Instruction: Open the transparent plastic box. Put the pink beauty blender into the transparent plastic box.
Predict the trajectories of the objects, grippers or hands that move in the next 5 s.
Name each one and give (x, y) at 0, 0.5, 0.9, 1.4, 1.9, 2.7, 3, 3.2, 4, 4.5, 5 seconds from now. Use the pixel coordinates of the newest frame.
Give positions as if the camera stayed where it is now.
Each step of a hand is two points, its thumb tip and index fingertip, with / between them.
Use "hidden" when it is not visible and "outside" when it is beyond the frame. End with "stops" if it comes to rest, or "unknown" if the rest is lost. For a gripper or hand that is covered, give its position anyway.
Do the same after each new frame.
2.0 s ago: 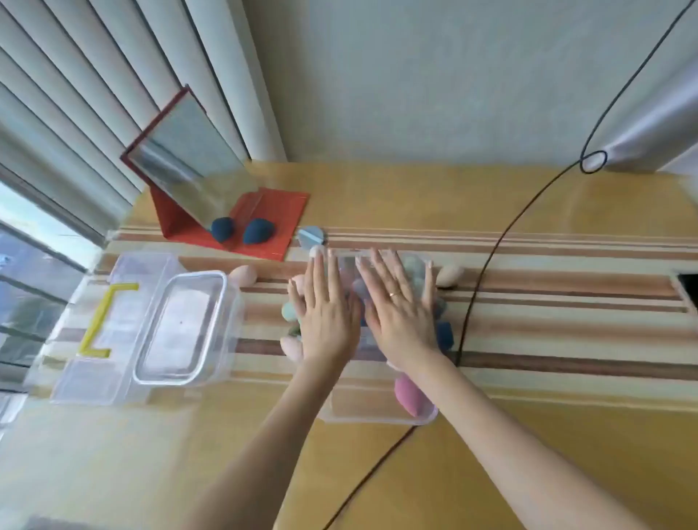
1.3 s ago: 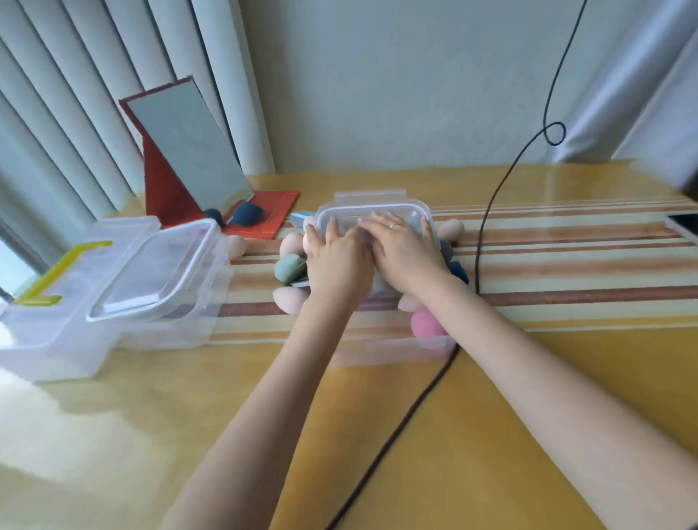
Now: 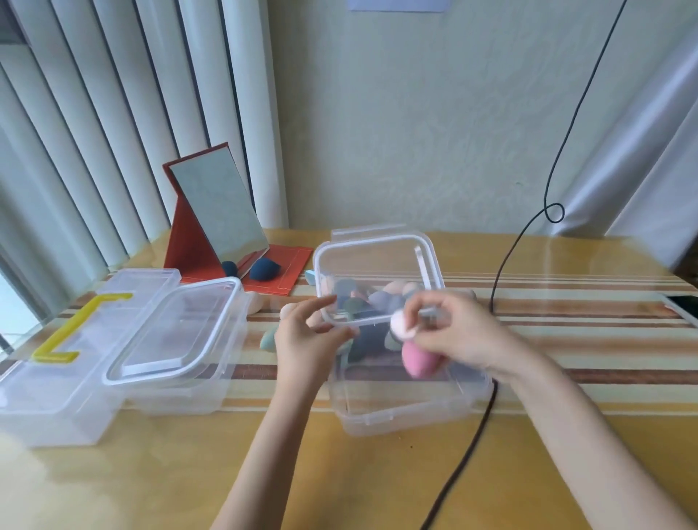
transparent plastic box with hinged lid: (390, 348) (307, 397) (250, 433) (241, 414) (253, 433) (269, 428) stops
pink beauty blender: (421, 358) (408, 293) (394, 295) (332, 322) (338, 329) (335, 326) (334, 325) (347, 343) stops
skin-colored beauty blender: (401, 323) (388, 275) (381, 278) hidden hidden hidden (308, 307) (307, 318) (313, 283) (327, 287) (342, 291)
skin-colored beauty blender: (297, 319) (297, 319) (297, 319) (297, 319) (297, 319) (297, 319) (297, 319) (297, 319) hidden hidden (330, 274)
skin-colored beauty blender: (255, 303) (255, 303) (255, 303) (255, 303) (255, 303) (255, 303) (255, 303) (255, 303) hidden hidden (305, 297)
left hand: (355, 327)/(338, 293) (261, 376)/(230, 328) (194, 424)/(136, 381) (195, 430)/(142, 393) (197, 431)/(145, 381) (215, 427)/(212, 347) (245, 396)/(223, 351) (279, 340)/(269, 310) (298, 304)/(277, 307) (333, 259)/(320, 268) (334, 262)/(328, 273)
right hand: (410, 338)/(405, 331) (406, 298)/(382, 290) (387, 290)/(371, 274) (321, 317)/(313, 302) (331, 320)/(312, 297) (307, 320)/(300, 306) (315, 299)/(313, 288) (305, 311)/(286, 284) (311, 284)/(304, 266) (313, 271)/(334, 254) (344, 267)/(351, 249)

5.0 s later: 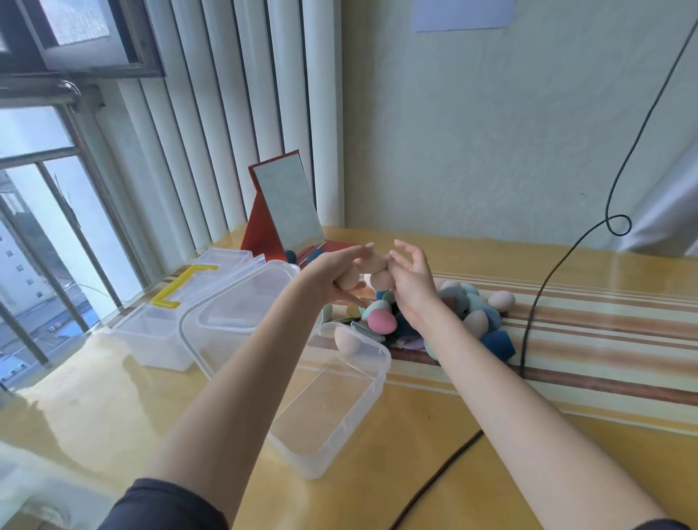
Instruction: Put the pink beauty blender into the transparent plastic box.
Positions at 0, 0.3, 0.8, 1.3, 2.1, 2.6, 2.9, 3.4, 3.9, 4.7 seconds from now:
skin-colored beauty blender: (382, 280) (365, 302) (325, 354) (326, 362) hidden hidden hidden hidden hidden hidden
skin-colored beauty blender: (372, 263) (366, 257) (298, 286) (292, 317) (294, 326) (304, 347) (314, 353) (290, 406) (278, 406) hidden
skin-colored beauty blender: (348, 278) (341, 275) hidden hidden hidden hidden hidden hidden hidden (303, 373)
left hand: (375, 251)/(370, 261) (369, 244)/(370, 258) (312, 280)/(297, 278) (308, 317)/(289, 307) (294, 333)/(282, 315) (310, 358)/(303, 329) (308, 383)/(308, 333) (294, 366)/(286, 354) (280, 372)/(291, 351) (291, 405)/(302, 360)
right hand: (385, 258)/(393, 243) (367, 259)/(357, 277) (317, 345)/(310, 335) (327, 350)/(330, 339) (281, 391)/(283, 377) (300, 347)/(307, 339) (300, 353)/(309, 339) (302, 406)/(285, 385) (288, 409)/(287, 379) (291, 387)/(288, 371)

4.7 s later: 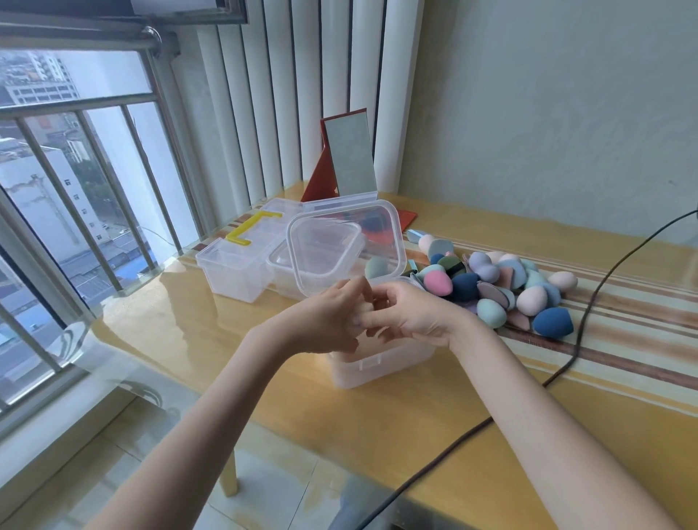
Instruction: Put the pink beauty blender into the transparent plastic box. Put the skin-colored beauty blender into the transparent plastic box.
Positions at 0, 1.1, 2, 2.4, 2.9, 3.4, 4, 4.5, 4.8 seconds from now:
skin-colored beauty blender: (363, 316) (345, 351) (351, 360) stops
skin-colored beauty blender: (532, 299) (532, 299) (532, 299) (532, 299) (532, 299) (533, 288) (540, 273) (547, 260) (551, 250)
skin-colored beauty blender: (563, 281) (563, 281) (563, 281) (563, 281) (563, 281) (563, 281) (555, 266) (559, 264) (552, 228)
skin-colored beauty blender: (495, 256) (495, 256) (495, 256) (495, 256) (495, 256) (495, 256) (495, 256) (506, 245) (514, 238)
left hand: (350, 343)/(363, 304) (356, 332)/(351, 340) (334, 295)/(364, 290) (336, 299)/(366, 293) (397, 262)/(415, 263) (456, 270)/(474, 273) (493, 238)/(501, 232) (519, 258)/(516, 254) (508, 225)/(529, 227)
right hand: (354, 325)/(349, 313) (355, 336)/(355, 342) (357, 332)/(347, 332) (360, 322)/(349, 331) (503, 260)/(494, 253) (528, 291)/(525, 264) (557, 277)/(546, 271) (559, 281)/(553, 263) (551, 259)/(546, 228)

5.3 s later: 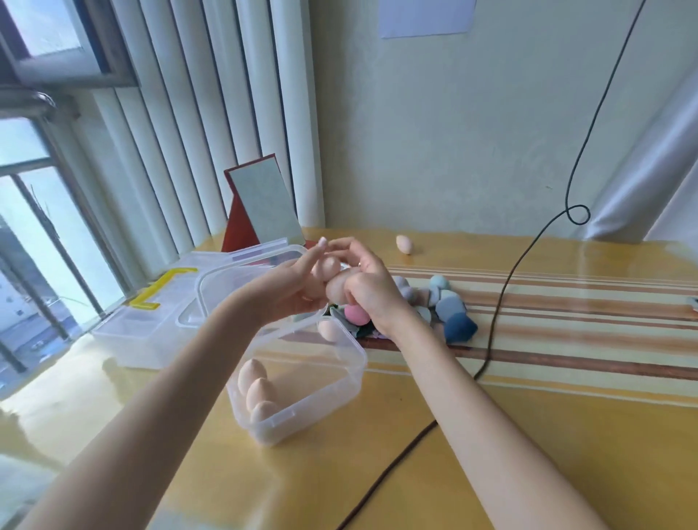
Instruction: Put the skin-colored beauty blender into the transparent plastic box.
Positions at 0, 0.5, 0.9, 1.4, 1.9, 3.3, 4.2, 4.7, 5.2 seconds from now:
skin-colored beauty blender: (339, 287) (332, 286) (340, 257) (284, 353) (275, 369) (268, 368) hidden hidden hidden
skin-colored beauty blender: (328, 267) (326, 271) (317, 262) (273, 289) (265, 312) (260, 320) (273, 334) (308, 342) (299, 390)
skin-colored beauty blender: (313, 286) hidden hidden hidden hidden hidden (286, 386) stops
left hand: (332, 240)/(348, 271) (340, 250)/(353, 262) (327, 238)/(335, 247) (265, 236)/(282, 264) (271, 296)/(264, 309) (268, 305)/(260, 317) (283, 329)/(267, 327) (299, 341)/(281, 336) (284, 379)/(304, 350)
right hand: (345, 285)/(320, 256) (343, 276)/(324, 251) (332, 268)/(327, 255) (290, 362)/(269, 336) (278, 372)/(279, 349) (292, 372)/(289, 369) (271, 355)/(277, 334) (303, 358)/(287, 343) (320, 383)/(289, 386)

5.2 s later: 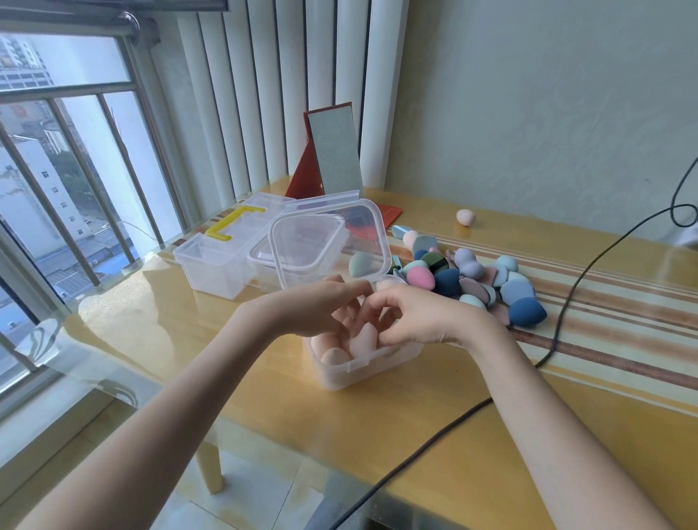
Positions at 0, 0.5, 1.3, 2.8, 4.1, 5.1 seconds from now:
skin-colored beauty blender: (411, 239) (411, 239) (411, 239) (411, 239) (411, 239) (426, 213)
left hand: (347, 328)/(369, 304) (345, 324)/(365, 315) (340, 311)/(370, 316) (321, 273)/(351, 284) (406, 216)/(424, 213) (425, 212)/(423, 202)
right hand: (385, 338)/(355, 334) (368, 345)/(345, 344) (385, 308)/(367, 315) (359, 318)/(358, 315) (509, 231)/(490, 228) (459, 211)/(459, 198)

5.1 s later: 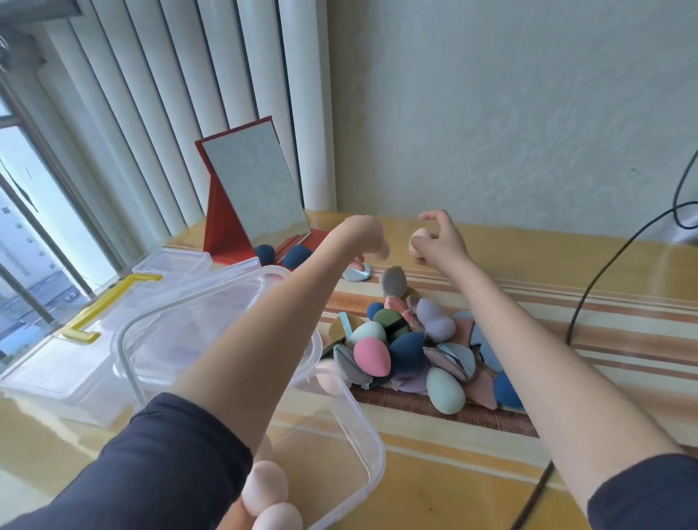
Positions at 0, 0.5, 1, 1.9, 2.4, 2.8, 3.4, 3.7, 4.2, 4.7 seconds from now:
skin-colored beauty blender: (420, 243) (399, 272) hidden hidden hidden (238, 353) (255, 395) (284, 400) (291, 410) (305, 463)
skin-colored beauty blender: (377, 249) (376, 260) hidden hidden hidden (214, 365) (204, 399) (229, 401) hidden hidden
skin-colored beauty blender: (330, 377) (330, 377) (330, 377) (352, 323) (300, 414) (285, 436) (284, 439) (282, 448) (282, 448) hidden
left hand: (374, 250)/(373, 233) (411, 237)/(403, 257) (340, 278)/(328, 282) (319, 308)/(333, 307) (264, 348)/(281, 337) (253, 372)/(258, 357) (258, 386)/(258, 376) (273, 402)/(260, 384) (277, 444)/(276, 384) (278, 426)/(294, 387)
right hand: (419, 240)/(417, 222) (395, 261)/(400, 257) (359, 351)/(314, 349) (348, 318)/(367, 331) (295, 425)/(276, 401) (294, 440)/(273, 412) (294, 432)/(285, 417) (294, 427)/(286, 387) (285, 425)/(285, 392) (301, 456)/(287, 431)

